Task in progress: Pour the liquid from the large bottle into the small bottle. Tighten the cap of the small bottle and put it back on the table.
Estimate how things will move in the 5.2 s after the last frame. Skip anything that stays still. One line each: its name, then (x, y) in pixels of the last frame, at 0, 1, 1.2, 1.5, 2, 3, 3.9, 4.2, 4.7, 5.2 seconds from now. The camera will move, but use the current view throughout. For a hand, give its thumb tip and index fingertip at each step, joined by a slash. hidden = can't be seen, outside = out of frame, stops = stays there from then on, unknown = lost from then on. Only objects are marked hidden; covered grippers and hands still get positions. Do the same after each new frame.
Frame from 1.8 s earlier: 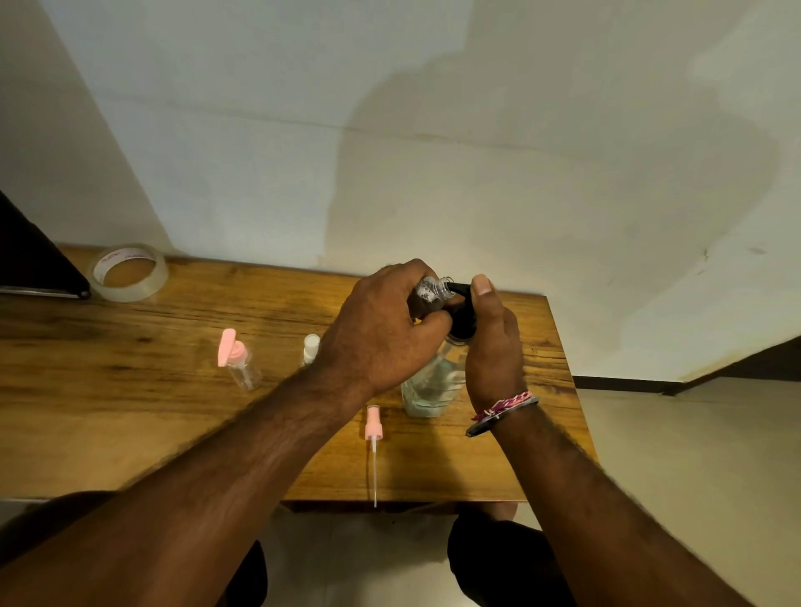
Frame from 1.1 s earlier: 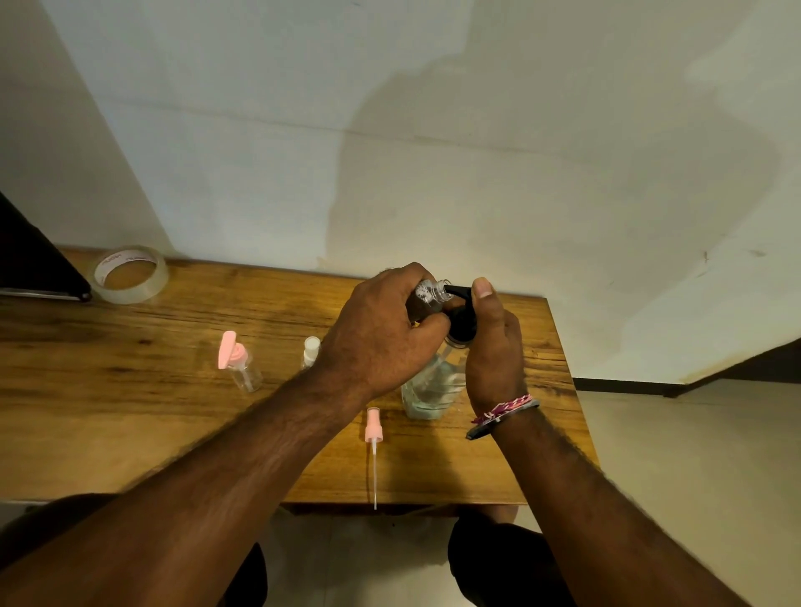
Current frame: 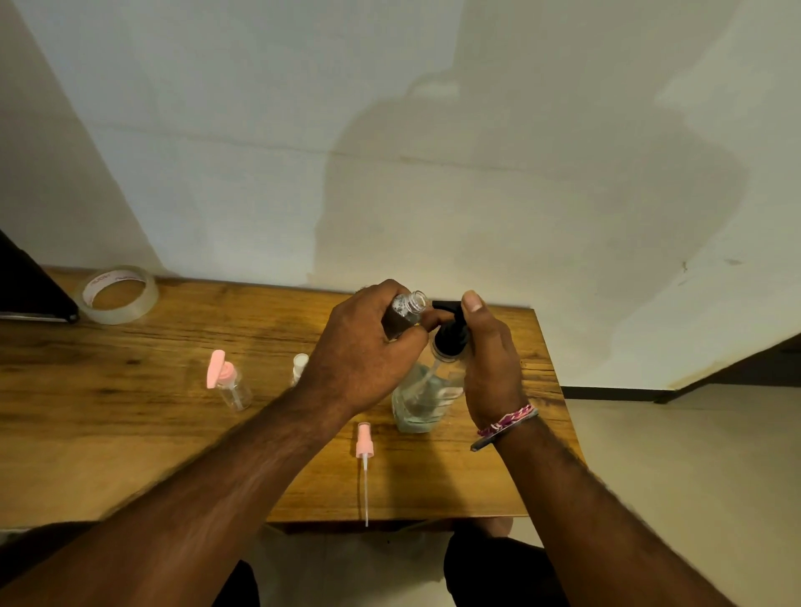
small clear cylindrical bottle: (400, 314) (343, 435) (335, 447) (336, 440) (334, 430) (352, 463) (355, 445) (349, 435) (355, 418) (347, 416)
pink spray cap with dip tube: (364, 443) (364, 443) (366, 440) (368, 435) (373, 425) (415, 393) (385, 409) (376, 408) (386, 389) (378, 384)
left hand: (422, 322)/(418, 314) (363, 446)/(367, 433) (357, 456)/(362, 438) (353, 450)/(356, 434) (356, 440)/(351, 424) (374, 477)/(369, 450) (380, 457)/(373, 442) (372, 444)/(373, 434) (387, 414)/(382, 407) (376, 416)/(372, 417)
right hand: (470, 294)/(423, 311) (380, 482)/(391, 477) (347, 471)/(369, 452) (356, 434)/(365, 429) (363, 433)/(378, 437) (406, 413)/(416, 399) (376, 426)/(388, 398) (365, 430)/(374, 405) (348, 396)/(381, 393) (339, 398)/(375, 398)

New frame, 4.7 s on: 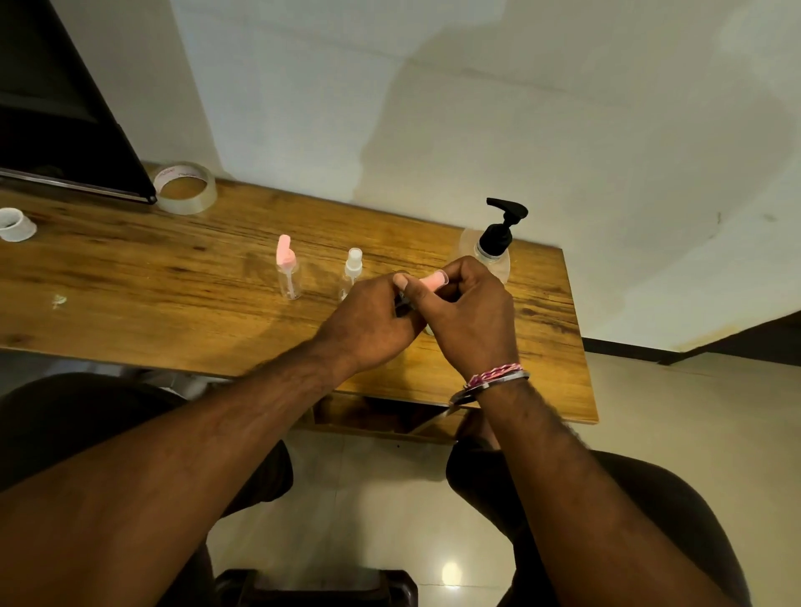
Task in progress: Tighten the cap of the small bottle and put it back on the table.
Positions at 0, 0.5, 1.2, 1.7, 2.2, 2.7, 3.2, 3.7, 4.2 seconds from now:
small clear cylindrical bottle: (402, 304) (397, 298) (396, 282) (396, 283) (394, 280) (394, 279) (406, 276) (398, 284) (395, 284)
pink spray cap with dip tube: (432, 282) (426, 274) (418, 261) (418, 255) (416, 251) (430, 248) (441, 240) (428, 241) (418, 241)
left hand: (430, 303)/(426, 298) (422, 303)/(421, 299) (424, 284)/(419, 279) (425, 280)/(419, 273) (425, 277)/(419, 266) (420, 303)/(428, 277) (435, 302)/(434, 285) (419, 293)/(423, 265) (416, 287)/(419, 263)
right hand: (405, 275)/(431, 280) (399, 274)/(426, 282) (408, 269)/(417, 251) (405, 259)/(421, 258) (402, 262)/(408, 253) (416, 255)/(406, 251) (422, 246)/(413, 244) (409, 245)/(406, 249) (409, 248)/(406, 245)

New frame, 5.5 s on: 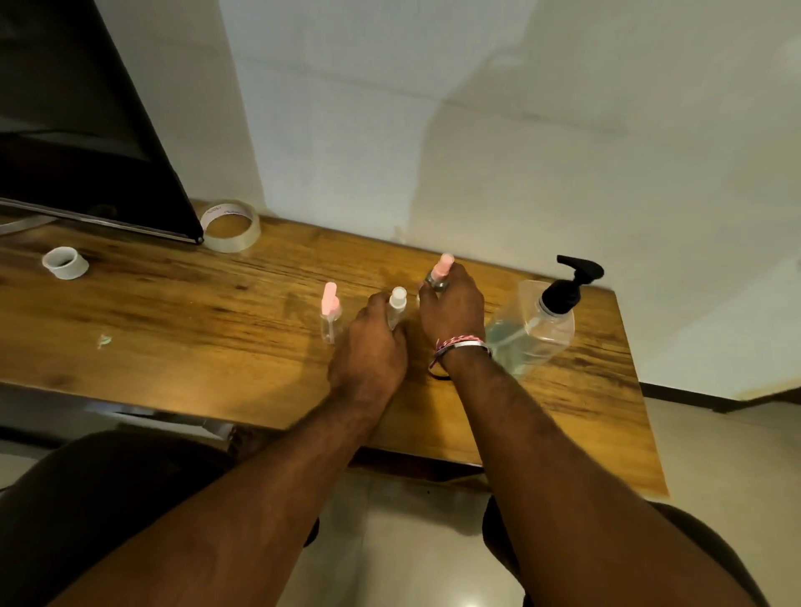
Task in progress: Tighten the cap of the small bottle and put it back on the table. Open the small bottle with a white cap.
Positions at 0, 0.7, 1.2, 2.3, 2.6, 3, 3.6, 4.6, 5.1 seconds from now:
small clear cylindrical bottle: (434, 283) (425, 250) (428, 257) stops
pink spray cap with dip tube: (442, 267) (432, 229) stops
small clear plastic bottle: (393, 318) (394, 287) (415, 336) (456, 343) (450, 350) (449, 345) (440, 337) (438, 340) (435, 348)
white spray cap with dip tube: (398, 298) (394, 267) (419, 315) (477, 319) (481, 327) (474, 315) (469, 314) (470, 321) (462, 343)
left hand: (403, 320)/(389, 294) (405, 291)/(385, 268) (419, 343)/(410, 324) (478, 351)/(459, 328) (475, 363)/(453, 336) (469, 354)/(439, 329) (459, 352)/(438, 328) (458, 350)/(434, 325) (450, 367)/(434, 337)
right hand: (425, 284)/(436, 276) (409, 257)/(433, 242) (411, 320)/(411, 314) (456, 318)/(455, 318) (455, 328)/(452, 315) (442, 310)/(471, 331) (434, 318)/(447, 310) (434, 306)/(460, 323) (442, 349)/(432, 327)

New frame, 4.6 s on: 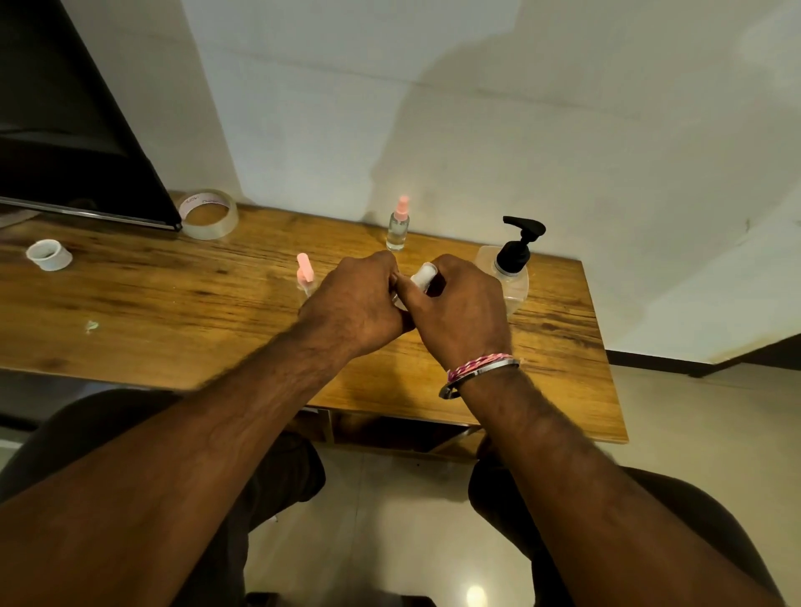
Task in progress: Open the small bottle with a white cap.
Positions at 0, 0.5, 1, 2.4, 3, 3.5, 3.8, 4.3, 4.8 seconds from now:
small clear plastic bottle: (400, 300) (399, 309) (402, 310) (396, 299) (392, 294) (384, 289) (390, 289) (398, 297) (398, 298)
white spray cap with dip tube: (423, 277) (420, 299) (427, 290) (431, 292) (466, 284) (494, 298) (435, 366) (400, 380) (398, 377)
left hand: (422, 311)/(398, 290) (417, 328)/(400, 301) (415, 325)/(401, 297) (410, 318)/(401, 287) (401, 308)/(402, 280) (392, 299)/(386, 272) (398, 298)/(392, 269) (402, 308)/(403, 283) (401, 308)/(400, 281)
right hand: (395, 269)/(421, 285) (406, 310)/(397, 291) (401, 271)/(422, 284) (418, 293)/(418, 274) (447, 277)/(455, 271) (475, 293)/(479, 287) (423, 373)/(431, 354) (393, 385)/(385, 371) (392, 390)/(381, 357)

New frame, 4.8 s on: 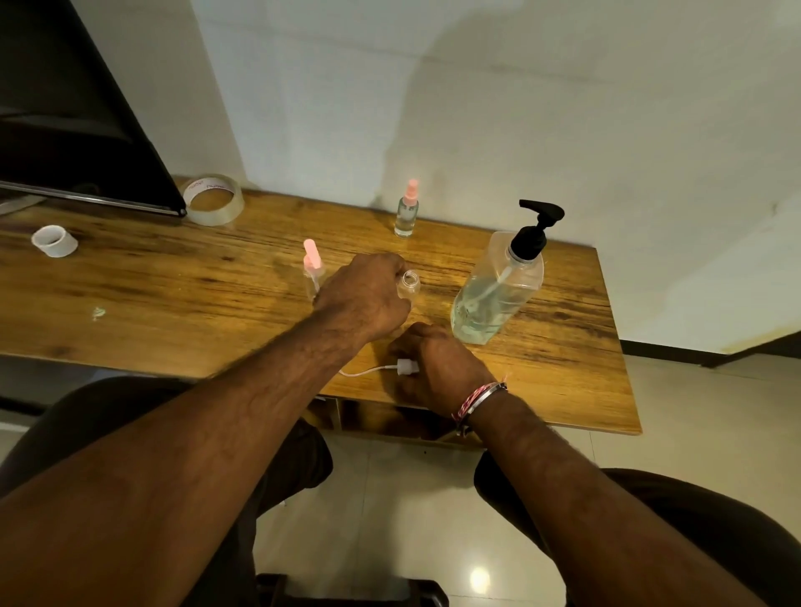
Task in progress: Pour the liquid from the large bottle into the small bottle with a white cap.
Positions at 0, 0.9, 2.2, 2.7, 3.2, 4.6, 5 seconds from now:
small clear plastic bottle: (407, 285) (467, 251) (498, 216) (497, 222) (497, 219) (498, 221) (496, 229)
left hand: (410, 296)/(410, 268) (485, 272)/(477, 228) (513, 228)/(505, 219) (513, 230)/(506, 218) (508, 229)/(502, 216) (505, 232)/(501, 216) (506, 237)/(500, 218)
right hand: (400, 379)/(389, 346) (518, 260)/(513, 258) (562, 193)/(496, 236) (557, 196)/(496, 240) (556, 191)/(495, 226) (557, 199)/(494, 236) (549, 210)/(497, 235)

